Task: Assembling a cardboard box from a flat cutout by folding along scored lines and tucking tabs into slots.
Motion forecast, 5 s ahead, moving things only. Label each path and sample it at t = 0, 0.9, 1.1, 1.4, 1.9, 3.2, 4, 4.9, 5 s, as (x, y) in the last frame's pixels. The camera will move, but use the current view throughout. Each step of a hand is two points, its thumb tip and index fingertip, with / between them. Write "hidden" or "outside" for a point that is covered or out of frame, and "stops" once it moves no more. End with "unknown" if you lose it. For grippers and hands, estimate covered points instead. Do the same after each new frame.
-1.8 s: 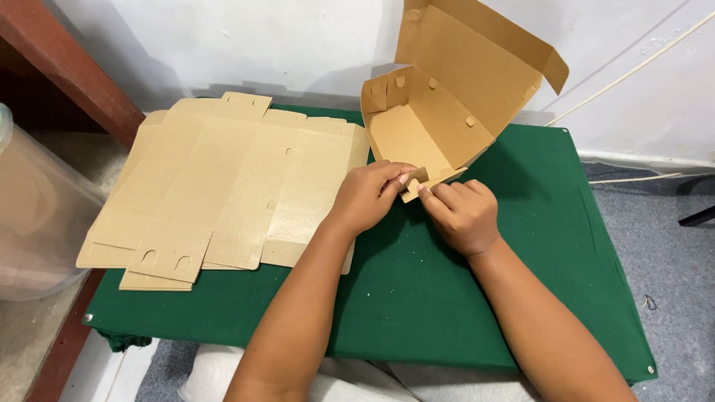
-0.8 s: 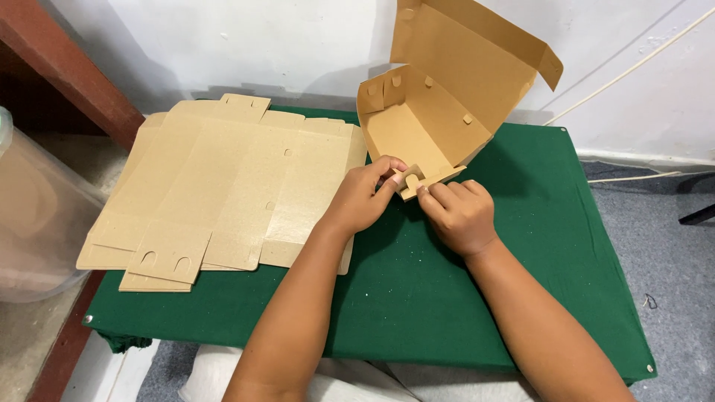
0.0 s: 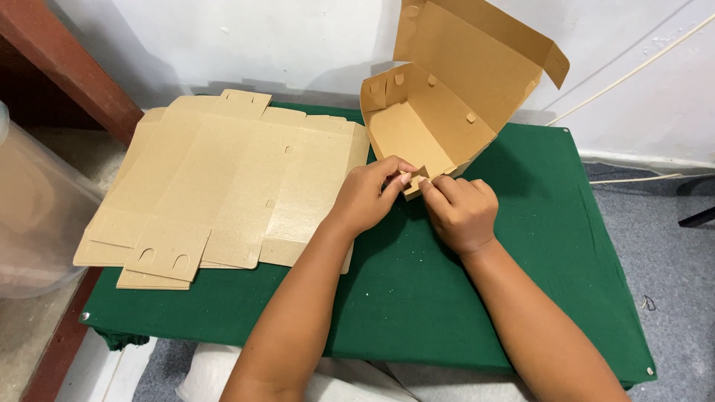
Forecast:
brown cardboard box with lid: (446, 100) (452, 100) (448, 100) (445, 101) (439, 110) (418, 111) (397, 114) (399, 129) (402, 122)
left hand: (406, 174)/(413, 172) (417, 198)/(420, 177) (419, 199)/(424, 181) (414, 188)/(419, 180) (396, 178)/(382, 177) (434, 190)/(422, 190) (432, 185)/(418, 175) (425, 176)/(418, 146) (436, 191)/(407, 147)
right hand: (423, 183)/(426, 187) (437, 185)/(439, 184) (439, 181)/(440, 183) (441, 177)/(440, 176) (529, 156)/(512, 154) (476, 170)/(469, 141) (437, 152)/(437, 131) (448, 160)/(439, 148) (455, 156)/(447, 145)

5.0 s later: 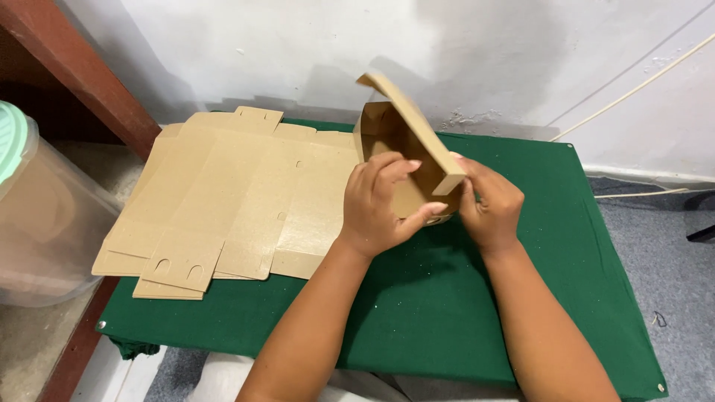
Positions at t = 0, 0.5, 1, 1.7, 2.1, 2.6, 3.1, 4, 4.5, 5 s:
brown cardboard box with lid: (410, 140) (431, 128) (420, 126) (423, 126) (401, 123) (394, 124) (392, 127) (384, 123) (380, 124) (377, 127)
left hand: (443, 207)/(415, 164) (416, 204)/(409, 200) (418, 204)/(414, 200) (417, 207)/(414, 204) (417, 200)/(416, 198) (413, 184)/(411, 183) (414, 190)/(414, 189) (401, 188)/(402, 184) (402, 183)/(404, 177) (401, 185)/(404, 174)
right hand: (461, 173)/(454, 161) (500, 158)/(481, 187) (464, 176)/(467, 179) (462, 182)/(468, 178) (439, 185)/(442, 176) (429, 197)/(424, 183) (424, 196)/(423, 190) (425, 195)/(426, 197) (428, 192)/(424, 202) (427, 195)/(423, 206)

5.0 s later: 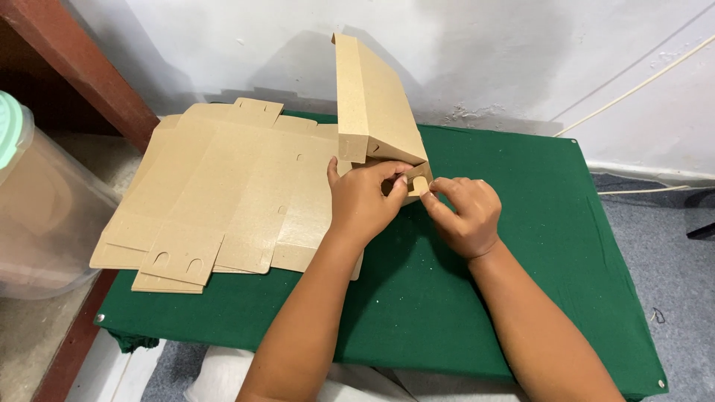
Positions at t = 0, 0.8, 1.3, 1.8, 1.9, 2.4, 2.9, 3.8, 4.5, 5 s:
left hand: (403, 179)/(406, 168) (406, 179)/(412, 170) (405, 184)/(413, 173) (406, 185)/(414, 173) (407, 184)/(416, 172) (407, 179)/(418, 174) (407, 182)/(417, 178) (421, 183)/(418, 163) (422, 178)/(423, 171) (422, 174)/(422, 174)
right hand: (430, 189)/(426, 200) (436, 186)/(424, 193) (431, 189)/(422, 196) (429, 188)/(426, 190) (430, 185)/(427, 187) (427, 188)/(426, 184) (429, 187)/(425, 184) (432, 179)/(428, 190) (445, 176)/(439, 190) (441, 182)/(443, 194)

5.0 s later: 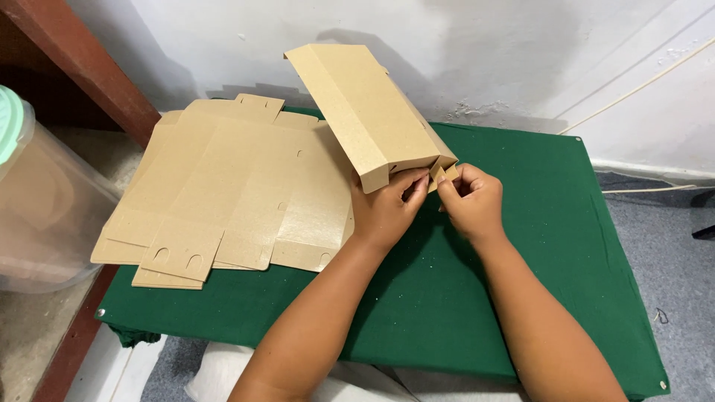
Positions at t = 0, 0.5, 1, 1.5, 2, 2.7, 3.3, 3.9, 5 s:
brown cardboard box with lid: (378, 118) (369, 124) (372, 122) (384, 120) (385, 125) (397, 115) (416, 124) (447, 146) (447, 172)
left hand: (424, 171)/(424, 172) (432, 170)/(426, 174) (425, 172)/(428, 167) (435, 184)/(433, 172) (429, 178)/(430, 171) (428, 178)/(423, 164) (447, 197)/(455, 176) (341, 135)/(325, 119) (353, 136)/(332, 109)
right hand: (443, 180)/(445, 192) (442, 171)/(441, 185) (434, 173)/(437, 182) (441, 168)/(445, 178) (453, 164)/(462, 166) (448, 167)/(455, 150) (455, 169)/(466, 145) (543, 153)/(518, 147) (567, 140)/(530, 140)

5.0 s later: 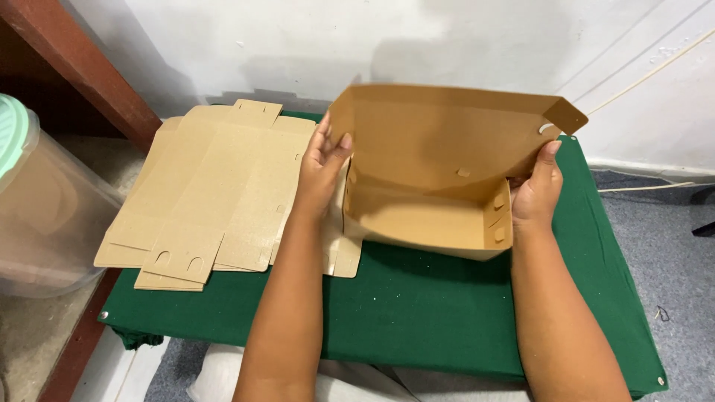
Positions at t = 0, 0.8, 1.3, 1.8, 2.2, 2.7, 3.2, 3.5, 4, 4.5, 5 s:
brown cardboard box with lid: (441, 173) (436, 173) (431, 176) (426, 184) (432, 204) (432, 211) (434, 209) (436, 196) (438, 176) (427, 142) (432, 136)
left hand: (348, 139)/(328, 113) (364, 140)/(369, 140) (364, 145)/(363, 146) (364, 151)/(358, 142) (376, 150)/(379, 127) (380, 185)/(385, 177) (385, 174)/(389, 149) (376, 162)/(354, 135) (353, 162)/(365, 138) (329, 146)/(330, 119) (342, 159)/(341, 128)
right hand: (557, 140)/(522, 140) (493, 150)/(499, 146) (487, 145)/(503, 152) (457, 194)/(451, 166) (464, 192)/(457, 184) (474, 193)/(465, 188) (473, 191)/(464, 184) (481, 185)/(476, 174) (498, 155)/(496, 145) (518, 160)/(490, 131) (473, 173)/(466, 148)

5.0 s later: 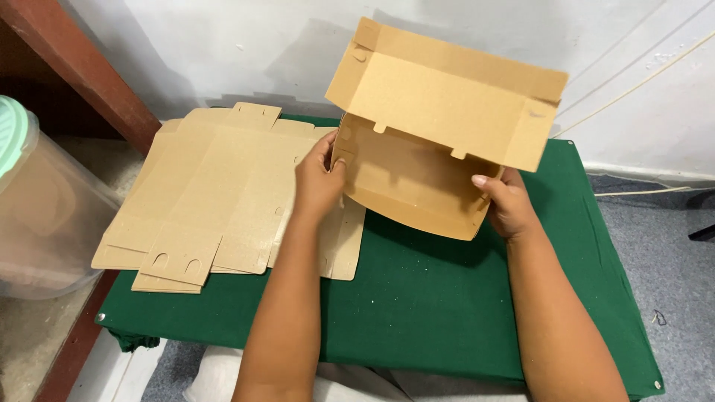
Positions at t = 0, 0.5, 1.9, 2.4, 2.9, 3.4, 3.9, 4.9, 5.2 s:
brown cardboard box with lid: (430, 138) (420, 141) (425, 143) (435, 163) (440, 163) (452, 129) (431, 135) (422, 134) (409, 131)
left hand: (341, 161)/(340, 130) (332, 174)/(329, 146) (353, 162)/(343, 148) (352, 152)/(340, 129) (360, 168)/(354, 139) (418, 193)/(407, 144) (389, 181)/(404, 179) (431, 166)/(434, 159) (402, 158)/(405, 154)
right hand: (471, 175)/(464, 151) (483, 157)/(472, 137) (483, 161)/(472, 146) (507, 150)/(500, 140) (517, 157)/(516, 142) (514, 156)/(515, 133) (514, 155)/(543, 123) (469, 180)/(478, 133) (432, 185)/(450, 161)

